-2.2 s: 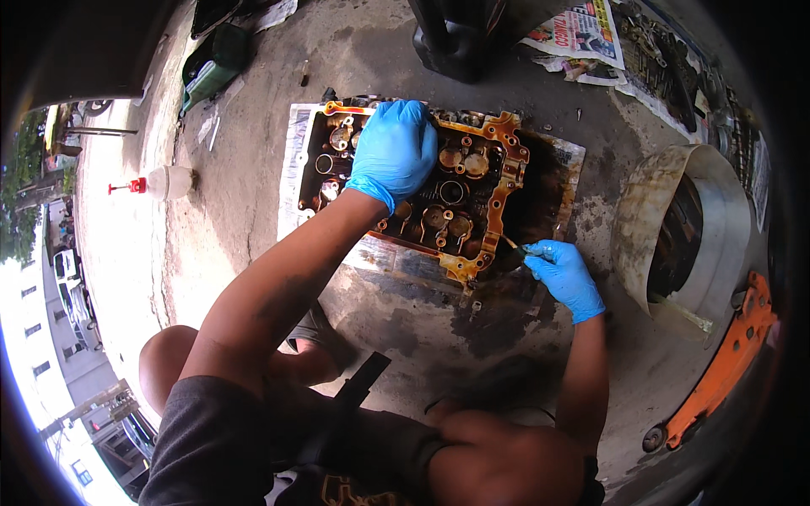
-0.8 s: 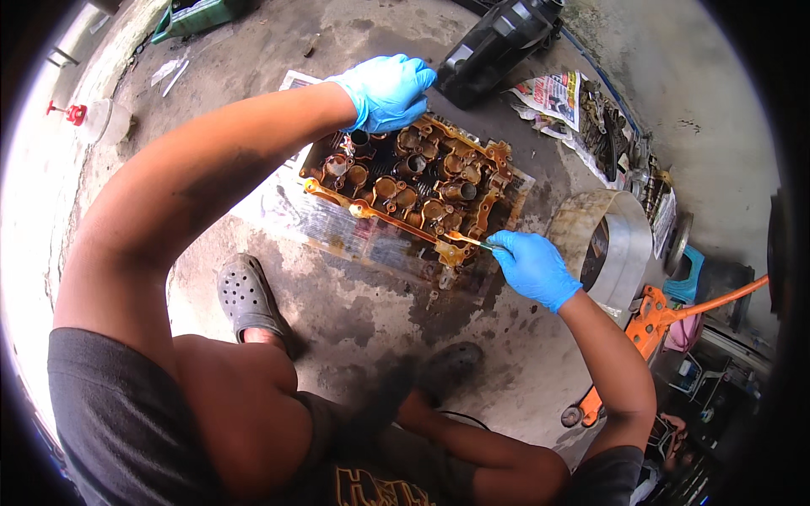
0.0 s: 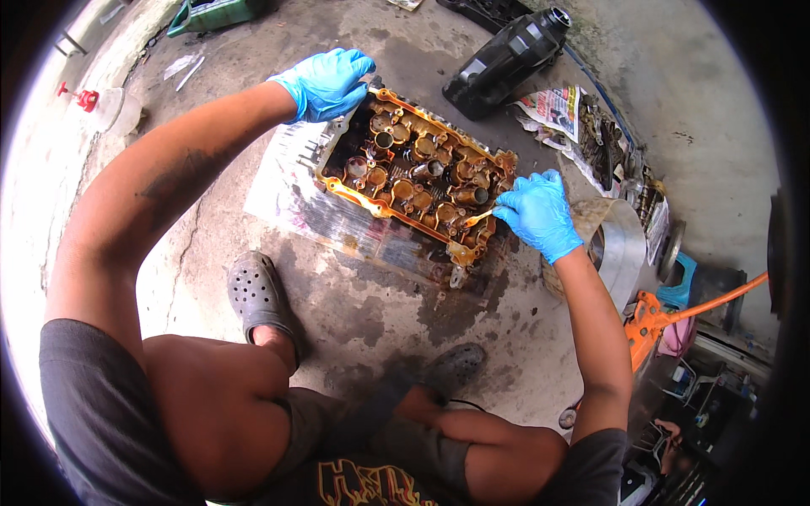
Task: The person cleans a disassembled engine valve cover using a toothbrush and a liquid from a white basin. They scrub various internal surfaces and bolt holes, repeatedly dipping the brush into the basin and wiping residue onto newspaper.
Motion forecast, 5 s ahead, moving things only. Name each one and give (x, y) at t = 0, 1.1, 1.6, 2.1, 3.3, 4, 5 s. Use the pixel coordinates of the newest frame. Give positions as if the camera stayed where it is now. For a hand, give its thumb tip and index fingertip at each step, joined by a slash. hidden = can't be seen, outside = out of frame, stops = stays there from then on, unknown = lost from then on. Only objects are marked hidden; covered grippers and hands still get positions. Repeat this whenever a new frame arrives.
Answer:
small green-handled brush: (489, 214) (481, 221) (473, 231) (475, 246) (483, 227) (465, 222) (479, 211)
right hand: (497, 217)/(503, 212) (496, 223)/(508, 222) (484, 235)/(492, 234) (495, 267)/(488, 256) (507, 232)/(492, 227) (486, 211)/(477, 206) (500, 215)/(495, 212)

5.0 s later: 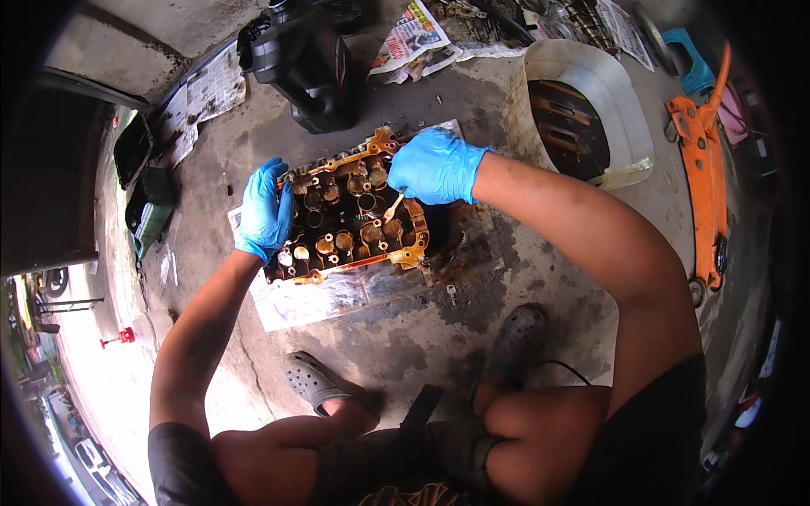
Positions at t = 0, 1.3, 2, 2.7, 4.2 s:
small green-handled brush: (399, 200) (401, 218) hidden hidden hidden
left hand: (283, 187)/(282, 168) (235, 206)/(228, 187) stops
right hand: (420, 185)/(417, 184) (414, 256)/(419, 253) (395, 219)/(403, 227) (410, 220)/(411, 215) (409, 201)/(410, 198)

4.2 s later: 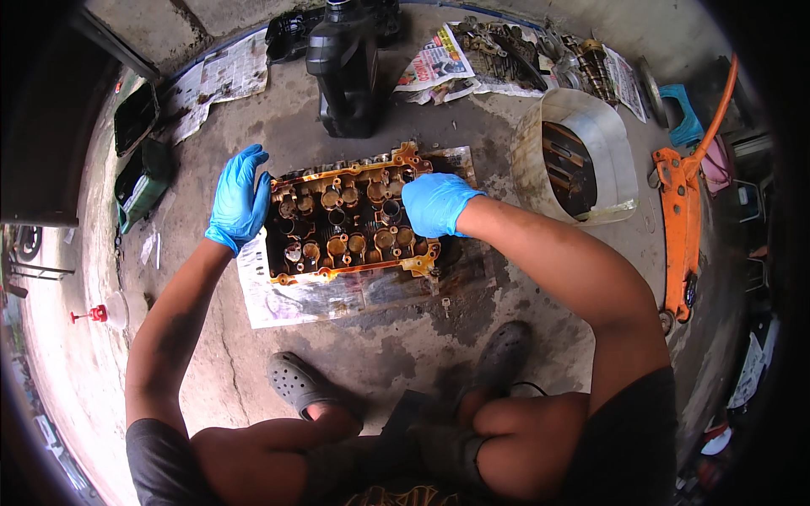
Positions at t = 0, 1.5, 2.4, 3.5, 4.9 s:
small green-handled brush: hidden (421, 193) (417, 176) (373, 142) (393, 147)
right hand: (425, 217)/(424, 215) (414, 187)/(422, 192) (426, 174)/(424, 170) (382, 163)/(385, 158) (384, 144)/(391, 148)

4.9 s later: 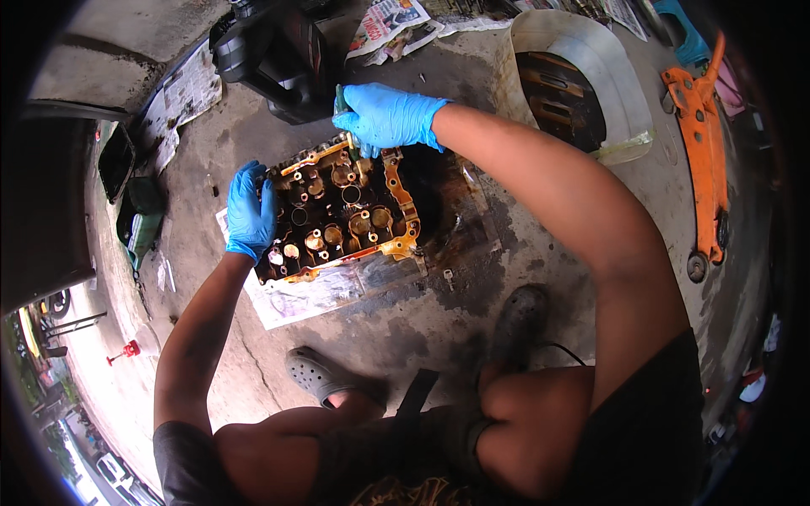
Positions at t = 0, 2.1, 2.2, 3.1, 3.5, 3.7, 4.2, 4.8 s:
small green-handled brush: (346, 124) (325, 92) (325, 94) (333, 106) (356, 106) (361, 106) (349, 103) (357, 150)
left hand: (265, 183)/(260, 168) (267, 186)/(262, 173) (267, 185)/(262, 172) (267, 182)/(262, 168) (265, 183)/(261, 168) (266, 183)/(262, 169) (275, 182)/(266, 169) (286, 175)/(276, 164)
right hand: (333, 125)/(346, 126) (314, 88)/(316, 67) (312, 94)/(315, 72) (331, 118)/(340, 103) (338, 96)/(354, 93) (352, 85)/(366, 83) (333, 92)/(345, 88) (339, 129)/(349, 122)

